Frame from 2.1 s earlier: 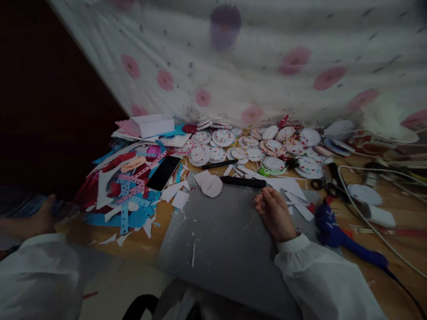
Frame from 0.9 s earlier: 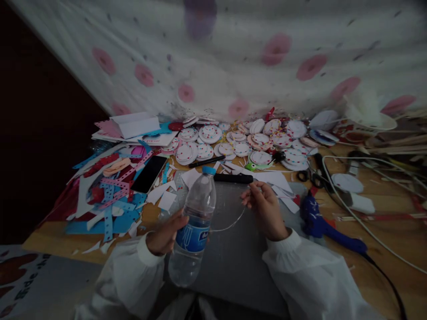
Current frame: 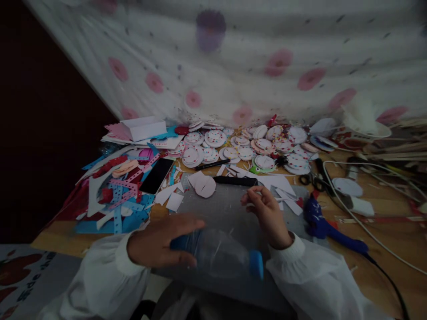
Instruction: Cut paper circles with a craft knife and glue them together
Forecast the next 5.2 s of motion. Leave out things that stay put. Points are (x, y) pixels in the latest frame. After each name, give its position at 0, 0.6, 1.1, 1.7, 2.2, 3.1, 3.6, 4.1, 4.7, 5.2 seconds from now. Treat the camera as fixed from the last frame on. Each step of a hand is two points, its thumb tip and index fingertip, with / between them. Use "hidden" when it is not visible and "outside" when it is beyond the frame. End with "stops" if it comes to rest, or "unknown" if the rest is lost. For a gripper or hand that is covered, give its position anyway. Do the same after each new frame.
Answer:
clear plastic water bottle with blue cap: (208, 251) (216, 220) (215, 215) (216, 216) (216, 218) (217, 218) (216, 217) (216, 218) (216, 218) (219, 223)
thin silver wire: (231, 231) (224, 197) (226, 217) (229, 222) (231, 228) (233, 230) (235, 229) (234, 231) (230, 226) (230, 227)
left hand: (192, 261)/(205, 225) (227, 229)/(221, 213) (228, 225)/(216, 209) (227, 228)/(221, 200) (227, 230)/(225, 203) (230, 231)/(229, 203) (229, 230)/(227, 206) unknown
right hand: (250, 190)/(252, 193) (229, 171)/(232, 175) (252, 211)/(251, 217) (261, 226)/(257, 226) (263, 235)/(258, 234) (258, 250)/(256, 248) (259, 251)/(255, 237) (241, 231)/(238, 229) (237, 231)/(239, 244) (234, 233)/(234, 244)

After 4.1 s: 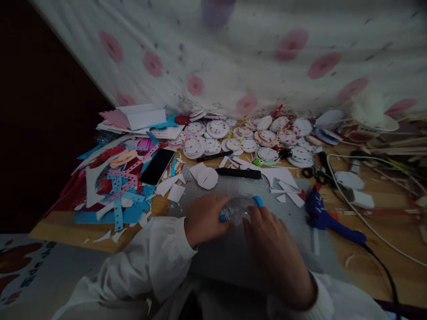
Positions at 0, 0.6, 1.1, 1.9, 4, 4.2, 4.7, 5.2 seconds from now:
clear plastic water bottle with blue cap: (219, 209) (219, 209) (221, 214) (221, 208) (201, 232) (206, 238) (207, 232) (208, 230)
thin silver wire: (237, 222) (233, 217) (232, 218) (230, 214) (226, 228) (224, 224) (224, 221) (226, 220)
right hand: (244, 222)/(241, 221) (239, 222)/(241, 234) (237, 224)/(235, 235) (236, 222)/(234, 229) (250, 233)/(274, 261) (237, 223)/(259, 248) (239, 220)/(240, 194) (237, 225)/(235, 200)

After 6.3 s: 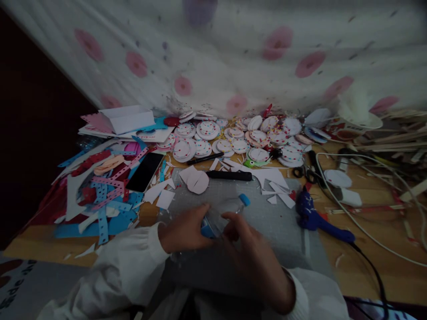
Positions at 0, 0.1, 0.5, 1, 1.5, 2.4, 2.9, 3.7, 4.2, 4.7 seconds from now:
clear plastic water bottle with blue cap: (207, 226) (207, 224) (206, 217) (206, 216) (205, 212) (206, 251) (208, 244) (210, 236) (209, 219) (211, 219)
thin silver wire: (215, 226) (216, 224) (215, 223) (225, 226) (219, 221) (217, 236) (214, 244) (220, 228) (221, 219) (223, 224)
right hand: (228, 236)/(221, 219) (227, 236)/(221, 220) (220, 229)/(220, 222) (235, 225)/(241, 241) (233, 230)/(222, 231) (228, 238)/(243, 267) (220, 252)/(233, 279) (229, 210)/(231, 215) (226, 213)/(228, 225) (230, 223)/(242, 243)

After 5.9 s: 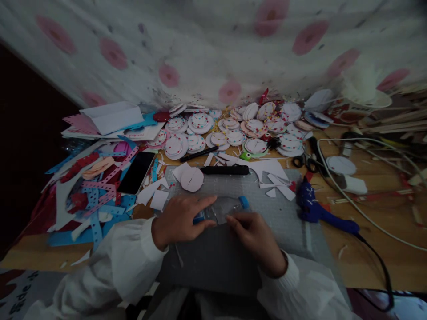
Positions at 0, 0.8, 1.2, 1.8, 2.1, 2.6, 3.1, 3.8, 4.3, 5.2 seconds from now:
thin silver wire: (220, 219) (219, 219) (215, 211) stops
left hand: (214, 223)/(217, 198) (213, 221)/(216, 197) (214, 221)/(214, 197) (214, 222)/(213, 200) (214, 221)/(213, 199) (214, 221)/(213, 198) (215, 221)/(210, 199) (215, 221)/(208, 198) (215, 222)/(210, 199) (216, 222)/(209, 201)
right hand: (226, 216)/(231, 236) (233, 220)/(237, 226) (239, 212)/(217, 202) (231, 215)/(212, 206) (229, 218)/(212, 206) (229, 218)/(216, 203) (226, 217)/(214, 205) stops

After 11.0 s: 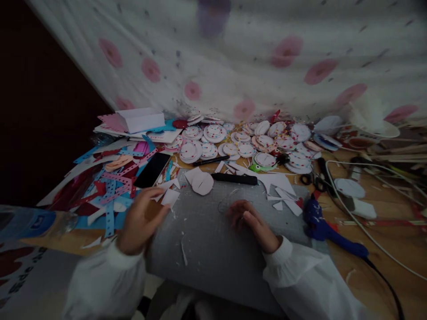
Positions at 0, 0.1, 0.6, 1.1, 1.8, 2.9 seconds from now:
thin silver wire: (225, 205) (228, 199) (240, 189) (225, 179) (211, 184) hidden
white paper circle with a slit: (203, 183) (203, 183) (207, 196) (214, 199) stops
left hand: (179, 201)/(178, 187) (196, 198)/(195, 181) (206, 179)/(205, 191) (211, 180)/(216, 189) (204, 177)/(208, 186) (201, 190)/(227, 186)
right hand: (243, 209)/(233, 208) (246, 208)/(234, 208) (259, 196)/(239, 204) (239, 191)/(222, 202) (227, 200)/(225, 195) (253, 217)/(254, 193)

